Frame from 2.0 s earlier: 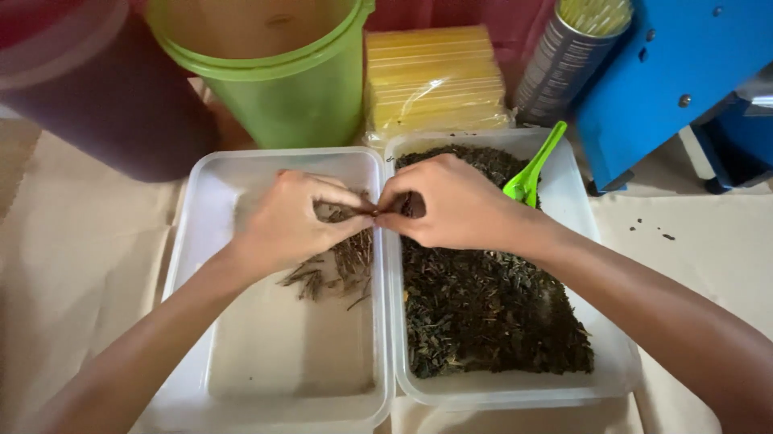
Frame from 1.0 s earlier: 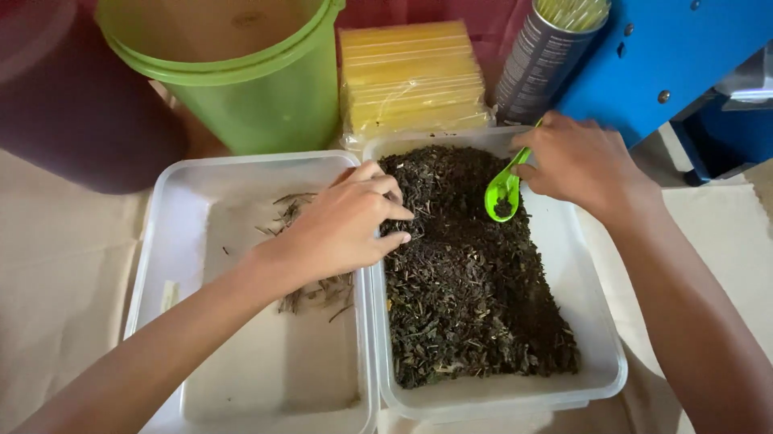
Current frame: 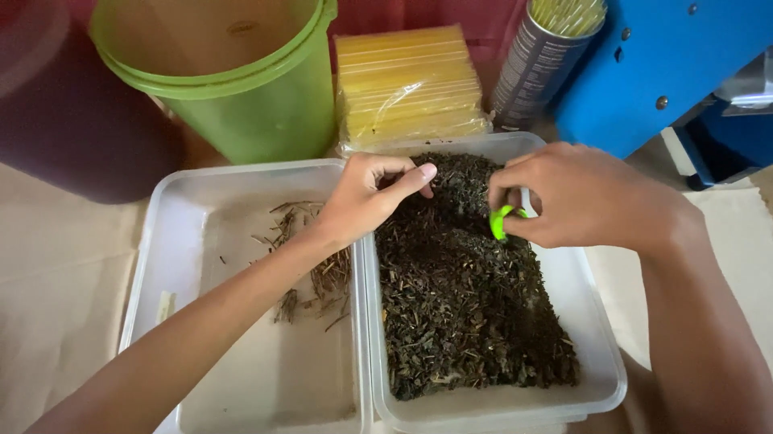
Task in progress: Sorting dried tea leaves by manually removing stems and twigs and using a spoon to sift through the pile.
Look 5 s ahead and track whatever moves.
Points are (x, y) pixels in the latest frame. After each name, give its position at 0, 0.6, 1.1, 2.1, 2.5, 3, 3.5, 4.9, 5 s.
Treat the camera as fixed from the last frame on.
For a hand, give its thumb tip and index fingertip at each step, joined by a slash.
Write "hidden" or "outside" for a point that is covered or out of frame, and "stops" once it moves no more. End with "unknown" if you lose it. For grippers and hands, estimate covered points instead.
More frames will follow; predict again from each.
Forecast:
green plastic spoon: (501, 222) (515, 239) (467, 364) (436, 315) (481, 239) (497, 289) (462, 365) (451, 262) (452, 262)
left hand: (434, 170)/(431, 199) (434, 176)/(431, 206) (432, 178)/(432, 207) (432, 179)/(431, 207) (430, 173)/(416, 211) (429, 176)/(421, 210) (430, 175)/(422, 209) (433, 176)/(416, 212) (432, 176)/(416, 212)
right hand: (506, 222)/(500, 232) (496, 214)/(478, 231) (465, 363)/(478, 366) (442, 325)/(435, 326) (489, 246)/(478, 239) (523, 293)/(505, 296) (486, 351)/(467, 360) (472, 260)/(478, 276) (467, 271)/(479, 275)

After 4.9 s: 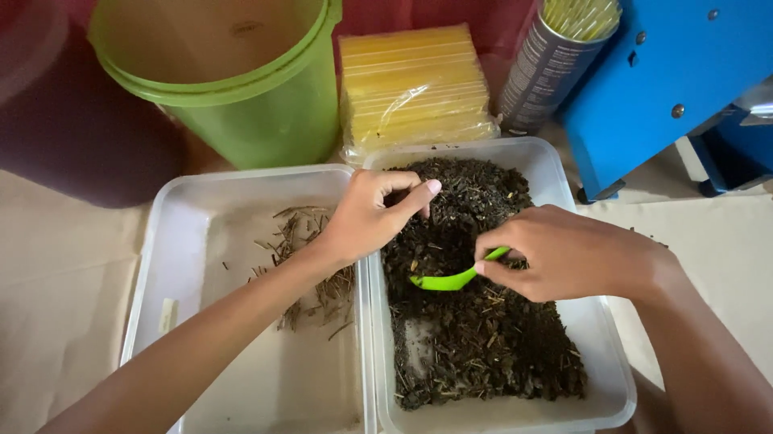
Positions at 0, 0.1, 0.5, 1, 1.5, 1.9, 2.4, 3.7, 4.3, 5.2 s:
green plastic spoon: (457, 277) (458, 276) (463, 236) (535, 172) (559, 146) (524, 233) (470, 222) (544, 157) (530, 172) (536, 135)
left hand: (438, 186)/(420, 222) (437, 186)/(419, 222) (418, 165)/(408, 203) (424, 176)/(418, 210) (431, 183)/(441, 181) (432, 186)/(441, 186) (432, 187)/(440, 183) (432, 185)/(440, 184) (425, 174)/(432, 151) (440, 200)/(442, 197)
right hand: (477, 271)/(483, 287) (471, 282)/(483, 286) (484, 241)/(511, 259) (562, 189)/(547, 160) (576, 125)/(593, 131) (534, 204)/(513, 181) (467, 207)/(460, 207) (545, 144)/(554, 138) (501, 163)/(510, 106) (462, 204)/(452, 193)

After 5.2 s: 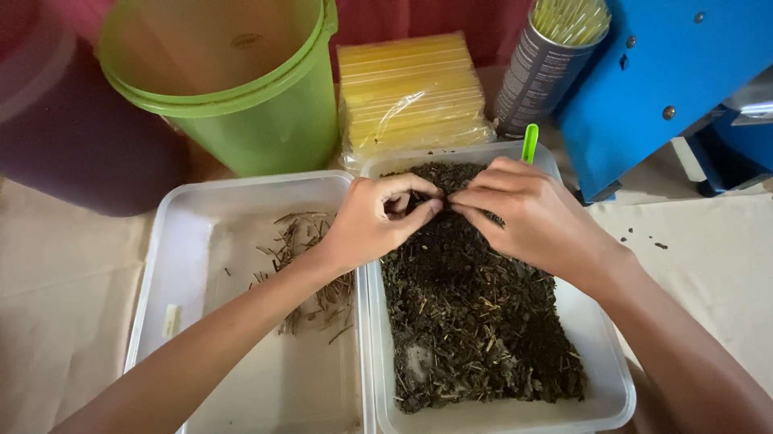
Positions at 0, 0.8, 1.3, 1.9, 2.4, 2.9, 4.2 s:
green plastic spoon: (529, 147) (529, 147) (529, 147) (529, 147) (529, 147) (529, 147) (526, 176)
small bunch of tea stems: (442, 199) (404, 159) (392, 153) (412, 170) (422, 180) (424, 170) (425, 178)
left hand: (438, 205)/(440, 202) (397, 164)/(409, 179) (390, 155)/(397, 163) (411, 165)/(420, 176) (425, 176)/(426, 186) (425, 177)/(428, 175) (419, 179)/(425, 179)
right hand: (460, 209)/(450, 199) (425, 191)/(427, 183) (405, 216)/(409, 204) (440, 188)/(419, 183) (454, 150)/(441, 143) (444, 175)/(432, 169) (509, 148)/(505, 131)

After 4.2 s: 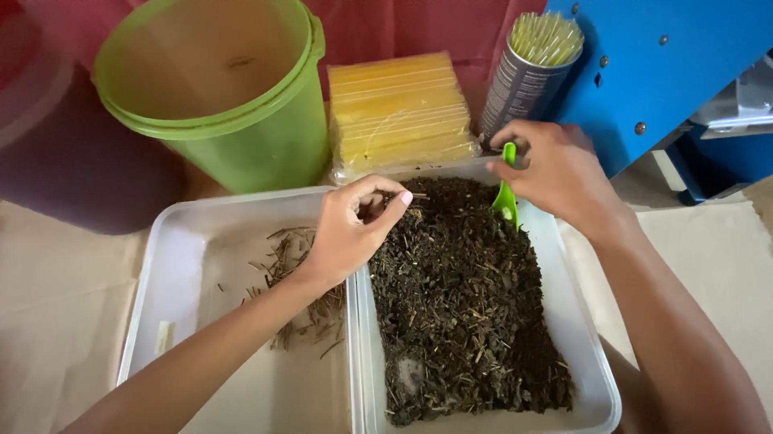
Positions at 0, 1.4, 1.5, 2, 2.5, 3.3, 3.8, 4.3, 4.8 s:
green plastic spoon: (506, 193) hidden hidden (510, 223) (510, 258) (466, 194) (511, 213) (519, 262) (522, 274)
small bunch of tea stems: (412, 195) (412, 195) (413, 195) (412, 197) (413, 197) (390, 189) (398, 190) (406, 192) (409, 193)
right hand: (493, 165)/(489, 149) (482, 192)/(468, 184) (481, 196)/(470, 194) (488, 216)/(508, 239) (494, 251)/(465, 202) (467, 176)/(472, 150) (509, 158)/(512, 135) (469, 203)/(454, 190) (444, 226)/(444, 212)

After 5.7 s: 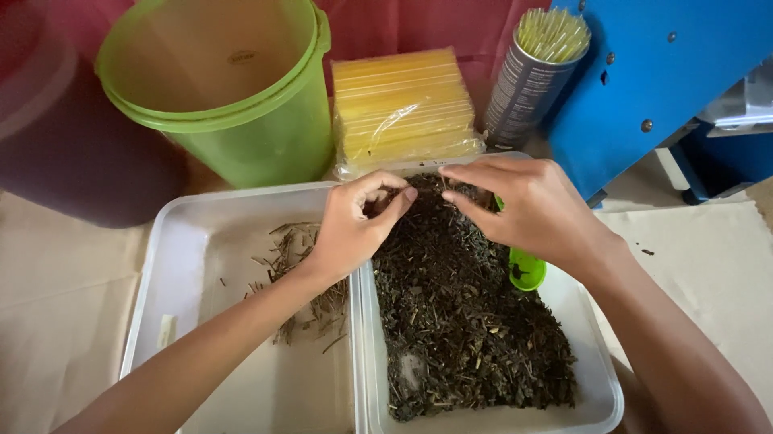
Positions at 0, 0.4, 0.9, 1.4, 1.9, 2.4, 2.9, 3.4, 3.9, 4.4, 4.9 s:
green plastic spoon: (524, 265) (524, 265) (524, 265) (524, 265) (524, 265) (524, 265) (524, 265) (534, 291) (531, 311) (526, 211) (499, 205)
small bunch of tea stems: (411, 189) (421, 196) (426, 198) stops
left hand: (415, 185)/(420, 190) (421, 200)/(425, 198) (423, 207)/(426, 202) (423, 201)/(424, 198) (417, 202)/(420, 198) stops
right hand: (454, 198)/(439, 180) (453, 191)/(437, 185) (441, 203)/(429, 205) (461, 204)/(447, 197) (459, 214)/(453, 207) (496, 219)/(511, 210) (525, 229)/(501, 197) (525, 259)/(505, 226) (535, 316)/(513, 311) (511, 186)/(531, 197) (488, 171)/(494, 177)

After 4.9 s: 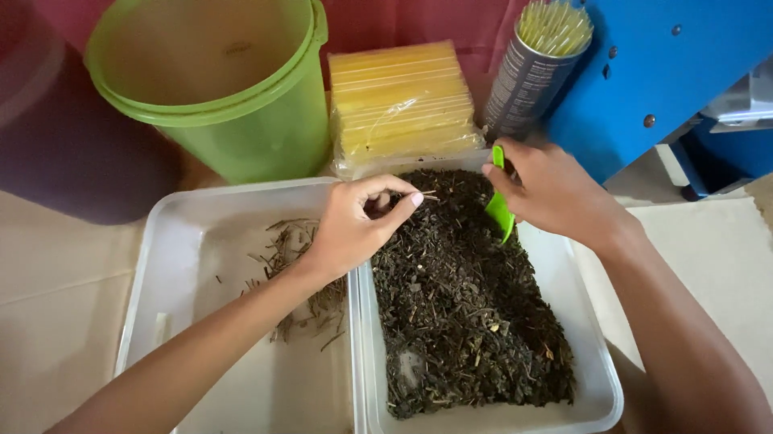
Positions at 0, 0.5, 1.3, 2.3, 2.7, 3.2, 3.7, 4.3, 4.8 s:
green plastic spoon: (499, 200) (495, 190) (494, 172) (490, 157) stops
small bunch of tea stems: (425, 194) (416, 185) (410, 182) (429, 195) (429, 198) (429, 197) (363, 221) (305, 251) hidden
left hand: (414, 197)/(421, 195) (411, 184)/(419, 181) (408, 186)/(410, 181) (422, 200)/(429, 197) (423, 202)/(432, 189) (426, 201)/(431, 194) (360, 228)/(365, 213) (294, 259)/(306, 243) (384, 226)/(391, 223)
right hand: (488, 166)/(493, 172) (492, 160)/(486, 168) (491, 167)/(491, 168) (439, 204)/(431, 198) (445, 201)/(434, 202) (441, 197)/(434, 201) (380, 225)/(368, 228) (314, 260)/(310, 253) (407, 216)/(415, 205)

